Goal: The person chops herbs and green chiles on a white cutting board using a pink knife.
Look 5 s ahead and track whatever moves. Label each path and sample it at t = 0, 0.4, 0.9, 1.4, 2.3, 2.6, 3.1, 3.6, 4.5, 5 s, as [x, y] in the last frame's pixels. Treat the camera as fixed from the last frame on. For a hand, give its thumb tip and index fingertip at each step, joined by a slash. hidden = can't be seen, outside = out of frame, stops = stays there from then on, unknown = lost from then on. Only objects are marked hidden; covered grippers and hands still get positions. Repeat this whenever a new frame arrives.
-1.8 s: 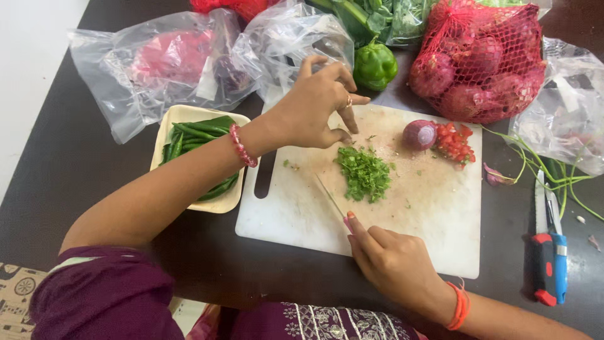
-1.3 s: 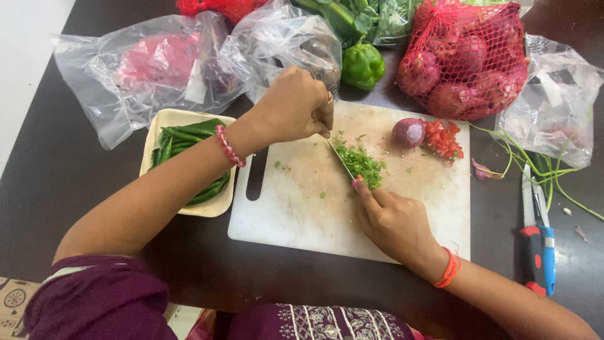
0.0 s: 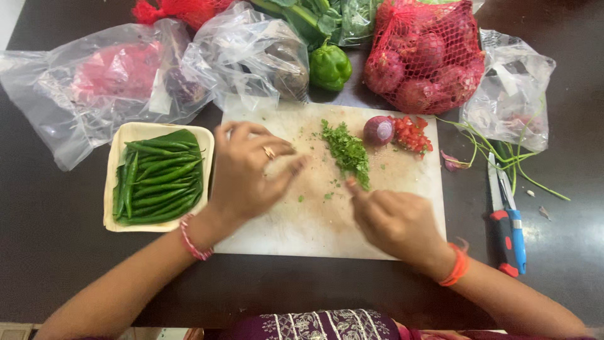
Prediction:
pink-handled knife: [351, 185] [333, 176] [365, 229] [368, 172] [373, 138] [384, 135] outside outside outside hidden
pile of chopped green herbs: [347, 152] [352, 153] [362, 157] [355, 149] [349, 152] stops
dark green chile: [502, 151] [502, 151] [502, 151] [502, 151] [502, 151] [502, 151] [502, 151] [502, 151] [502, 151] [514, 167]
left hand: [305, 161]/[293, 156] [288, 156]/[282, 151] [272, 150]/[267, 145] [280, 159]/[273, 138] [365, 141]/[392, 81] [367, 133]/[412, 103] [347, 81]/outside [356, 119]/[396, 63] [342, 67]/[364, 18] [348, 98]/[369, 56]
right hand: [359, 197]/[354, 180] [336, 190]/[340, 178] [387, 248]/[372, 226] [392, 195]/[378, 175] [378, 155]/[375, 140] [399, 149]/[396, 135] outside [597, 123]/outside [573, 151]/[593, 161] [511, 146]/[529, 138]

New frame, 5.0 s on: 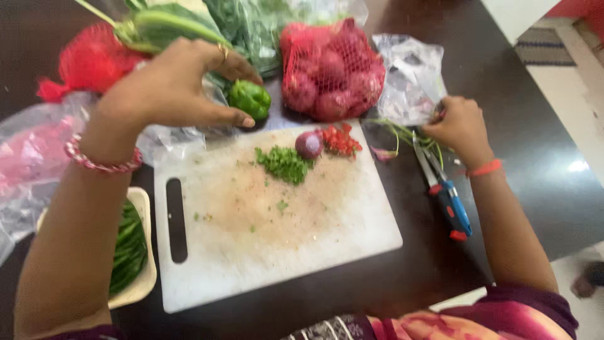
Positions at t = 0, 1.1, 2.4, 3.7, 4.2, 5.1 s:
pink-handled knife: hidden [444, 121] [272, 205] [261, 212] [260, 214] [269, 224]
dark green chile: [432, 144] [385, 128] [236, 212] [228, 216] stops
long green herb stems: [417, 139] [398, 166] stops
left hand: [248, 124]/[258, 82] [304, 190]/[305, 154] [248, 213]/[244, 210] [244, 213]/[241, 207] stops
right hand: [426, 125]/[437, 115] [400, 131]/[440, 137] [284, 223]/[266, 192] [274, 234]/[257, 209] [265, 224]/[254, 208] [275, 246]/[267, 226]

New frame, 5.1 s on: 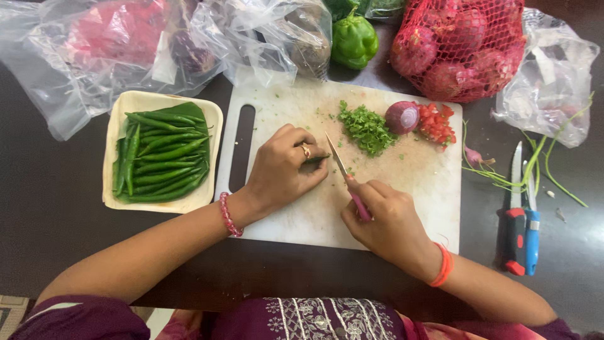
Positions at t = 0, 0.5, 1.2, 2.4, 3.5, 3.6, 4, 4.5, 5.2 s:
pink-handled knife: [349, 183] [344, 172] [343, 173] [351, 192] [340, 176] [337, 177] [340, 182] [345, 200] [346, 191]
dark green chile: [314, 160] [312, 159] [312, 159] [312, 161] [310, 168] [308, 169] [309, 167] [307, 166] [312, 174]
left hand: [324, 164]/[324, 152] [323, 162]/[322, 152] [325, 161]/[323, 154] [327, 165]/[325, 159] [322, 170]/[318, 162] [321, 171]/[319, 163] [321, 169]/[319, 162] [323, 168]/[321, 160] [325, 179]/[324, 172]
right hand: [348, 208]/[347, 184] [343, 188]/[345, 168] [349, 202]/[343, 174] [368, 228]/[354, 194] [342, 194]/[336, 171] [341, 196]/[336, 172] [345, 200]/[339, 182] [352, 229]/[343, 201] [350, 208]/[343, 183]

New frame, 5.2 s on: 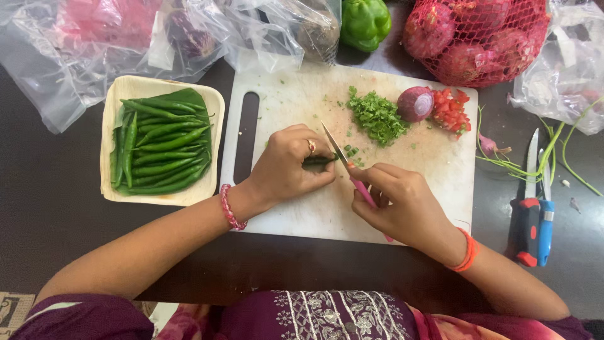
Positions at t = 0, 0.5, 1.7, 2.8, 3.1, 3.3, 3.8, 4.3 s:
pink-handled knife: [354, 178] [353, 175] [358, 190] [355, 179] [353, 179] [353, 182] [352, 189] [353, 195]
right hand: [358, 196]/[351, 171] [357, 197]/[349, 166] [364, 225]/[359, 196] [355, 198]/[351, 171] [354, 196]/[349, 172] [355, 203]/[349, 182] [357, 223]/[349, 191] [354, 226]/[349, 192]

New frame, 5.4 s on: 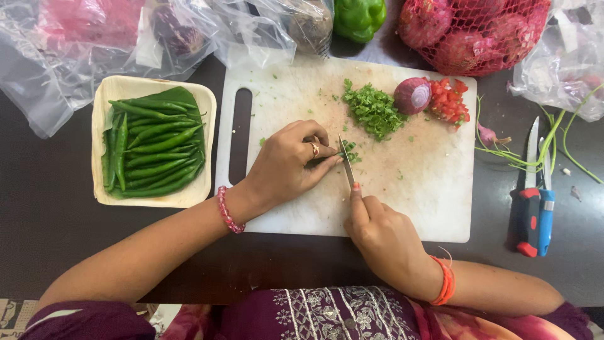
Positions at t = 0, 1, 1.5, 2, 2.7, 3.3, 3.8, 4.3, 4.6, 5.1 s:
pink-handled knife: [354, 189] [364, 173] [355, 169] [365, 165] [348, 168] [345, 170] [346, 190] [350, 189] [356, 174] [363, 164]
dark green chile: [321, 160] [322, 157] [327, 151] [324, 147] [323, 154] [320, 155] [315, 158] [316, 157] [318, 156] [329, 153]
green chile slices: [350, 152] [351, 141] [351, 146] [350, 141] [350, 139] [350, 139] [350, 139] [350, 139] [349, 141] [351, 136]
left hand: [335, 161]/[334, 152] [329, 163]/[324, 157] [316, 159]/[340, 134] [322, 153]/[339, 113] [326, 161]/[328, 154] [324, 161]/[326, 155] [323, 159]/[328, 155] [323, 159]/[326, 154] [322, 159]/[325, 154] [337, 157]/[338, 142]
right hand: [353, 221]/[356, 187] [362, 185]/[357, 163] [363, 195]/[351, 167] [367, 182]/[360, 155] [351, 183]/[347, 152] [346, 188]/[342, 158] [345, 213]/[340, 182] [359, 222]/[352, 184] [360, 209]/[354, 176] [365, 183]/[361, 160]

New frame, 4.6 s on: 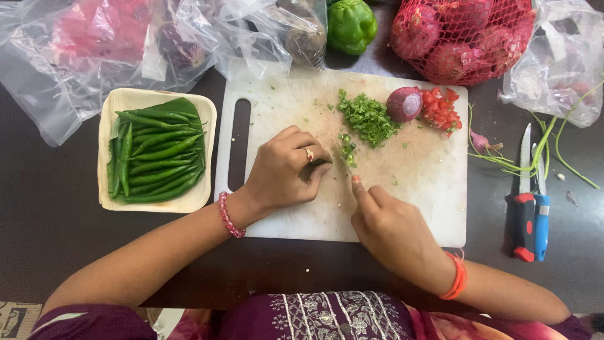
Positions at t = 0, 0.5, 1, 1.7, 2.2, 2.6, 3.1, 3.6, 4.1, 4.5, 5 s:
pink-handled knife: [355, 181] [361, 171] [357, 173] [367, 162] [347, 175] [344, 172] [346, 187] [343, 181] [339, 175] [338, 169] [341, 179]
dark green chile: [318, 163] [328, 161] [326, 159] [324, 156] [328, 157] [327, 157] [328, 156] [325, 153] [327, 149] [327, 151] [330, 153]
left hand: [321, 166]/[324, 161] [336, 164]/[337, 150] [317, 174]/[345, 148] [312, 166]/[323, 136] [328, 164]/[328, 160] [326, 162]/[325, 159] [326, 158]/[325, 157] stops
right hand: [359, 215]/[353, 183] [364, 190]/[359, 168] [366, 198]/[356, 173] [368, 190]/[364, 161] [348, 191]/[344, 153] [345, 199]/[341, 159] [345, 217]/[343, 170] [343, 206]/[340, 164] [340, 198]/[335, 158] [339, 194]/[333, 154] [341, 210]/[340, 165]

